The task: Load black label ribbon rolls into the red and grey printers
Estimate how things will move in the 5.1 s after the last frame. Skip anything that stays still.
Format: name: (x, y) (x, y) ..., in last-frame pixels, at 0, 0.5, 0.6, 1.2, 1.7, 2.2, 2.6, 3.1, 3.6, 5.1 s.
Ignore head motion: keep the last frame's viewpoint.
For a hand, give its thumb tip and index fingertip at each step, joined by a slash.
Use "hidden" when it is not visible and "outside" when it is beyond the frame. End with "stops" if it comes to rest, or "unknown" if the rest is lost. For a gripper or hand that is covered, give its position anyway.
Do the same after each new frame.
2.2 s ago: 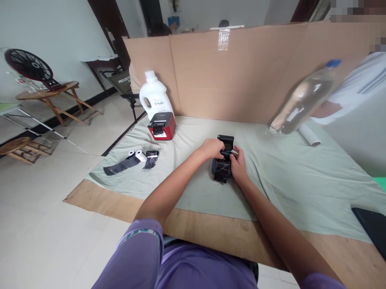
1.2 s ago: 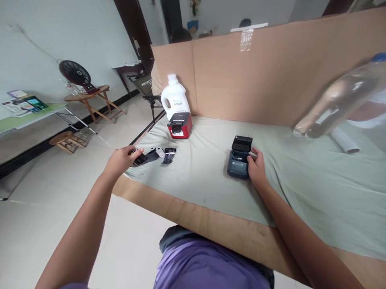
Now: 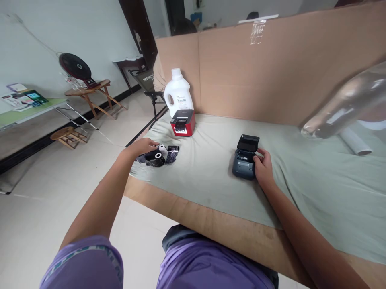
black ribbon roll with white core: (152, 149) (153, 147) (154, 142) (247, 143) (248, 151) (256, 150) (246, 153) (243, 157) (245, 160) hidden
left hand: (157, 149)/(160, 147) (155, 146)/(156, 145) (154, 143)/(157, 140) (243, 147)/(240, 141) (251, 158)/(242, 146) (251, 169)/(246, 159) (249, 171)/(244, 163) (247, 171)/(243, 163) (246, 176)/(250, 177) (240, 157)/(235, 152)
right hand: (254, 156)/(257, 149) (254, 156)/(256, 149) (253, 156)/(256, 149) (249, 147)/(245, 146) (254, 155)/(248, 152) (261, 145)/(254, 148) (251, 151)/(245, 151) (248, 154)/(247, 149) (255, 150)/(252, 148) (257, 168)/(252, 160)

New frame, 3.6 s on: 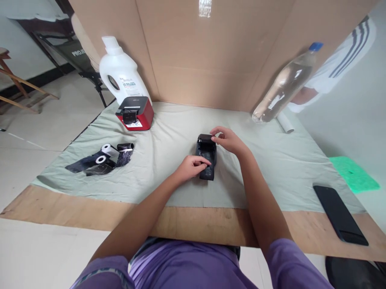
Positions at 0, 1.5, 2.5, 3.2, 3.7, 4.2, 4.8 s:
small dark grey printer: (206, 153) (206, 155) (269, 137) stops
red printer with black lid: (136, 113) (136, 113) (136, 113) (136, 113) (137, 112) (199, 132) (209, 144)
left hand: (207, 165)/(211, 166) (202, 147)/(198, 142) (268, 130)/(261, 123) (169, 113)/(172, 111) (125, 109)/(128, 107) (185, 136)/(183, 128) (197, 147)/(195, 135)
right hand: (213, 138)/(211, 136) (217, 155)/(213, 148) (289, 130)/(273, 133) (231, 132)/(232, 127) (134, 125)/(151, 108) (197, 148)/(212, 126) (209, 160)/(225, 139)

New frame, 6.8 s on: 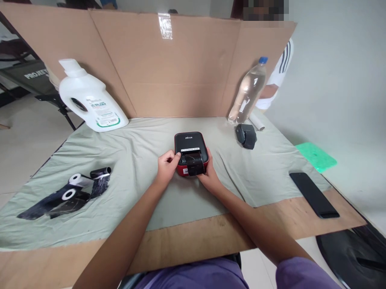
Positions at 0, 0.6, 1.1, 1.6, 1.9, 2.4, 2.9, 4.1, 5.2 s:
black ribbon roll with white core: hidden hidden hidden hidden hidden hidden (190, 153) (110, 127) (60, 175)
left hand: (180, 154)/(171, 164) (178, 153)/(171, 165) (178, 153)/(171, 165) (177, 153)/(172, 164) (178, 153)/(171, 164) (177, 156)/(173, 164) (176, 155)/(175, 162) (112, 128)/(108, 121) (68, 175)/(71, 166)

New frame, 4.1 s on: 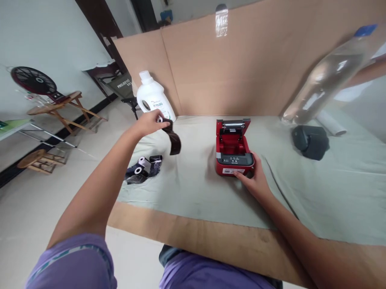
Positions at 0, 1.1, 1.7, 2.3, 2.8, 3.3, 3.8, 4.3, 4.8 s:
black ribbon roll with white core: (166, 124) (133, 156) stops
white roll with black ribbon tail: (144, 164) (144, 164) (140, 160) (198, 146) (201, 155) (205, 155) (210, 160) (204, 158) (227, 144)
left hand: (168, 124)/(165, 119) (137, 158)/(138, 151) (143, 160)/(144, 155) (193, 146)/(189, 143) (198, 156)/(192, 153) (203, 159)/(203, 150) (208, 162)/(205, 148) (210, 165)/(200, 151) (219, 170)/(214, 153)
right hand: (234, 171)/(247, 151) (233, 172)/(248, 150) (235, 171)/(254, 147) (204, 151)/(198, 135) (212, 155)/(199, 151) (210, 158)/(204, 157) (215, 160)/(202, 157) (208, 162)/(206, 154) (231, 149)/(225, 151)

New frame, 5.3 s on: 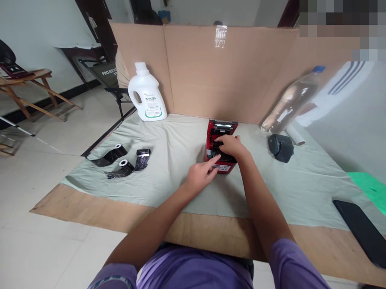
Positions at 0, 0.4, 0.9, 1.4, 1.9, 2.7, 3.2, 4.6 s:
left hand: (215, 169)/(219, 156) (215, 165)/(220, 162) (211, 162)/(215, 157) (210, 148)/(208, 143) (210, 143)/(208, 143) (218, 144)/(220, 142) (210, 143)/(211, 139) (210, 149)/(208, 134)
right hand: (222, 148)/(213, 144) (236, 124)/(234, 121) (234, 147)/(236, 136) (233, 150)/(231, 138) (237, 146)/(232, 139) (239, 126)/(234, 123) (235, 149)/(236, 140) (234, 150)/(231, 142)

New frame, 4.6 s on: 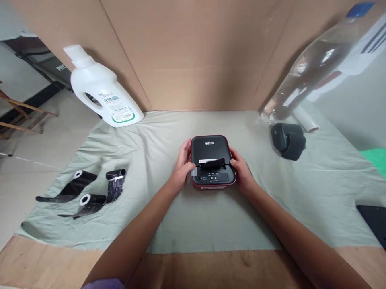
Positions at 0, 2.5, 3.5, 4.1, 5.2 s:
small dark grey printer: (288, 140) (288, 140) (234, 149) (203, 160) (206, 165)
red printer with black lid: (212, 162) (116, 133) stops
left hand: (195, 164)/(191, 141) (90, 129)/(91, 120) (195, 239)/(209, 216) (195, 243)/(208, 218) (193, 158)/(200, 145)
right hand: (228, 159)/(223, 147) (135, 153)/(135, 135) (225, 153)/(245, 129) (193, 167)/(208, 144) (213, 151)/(208, 147)

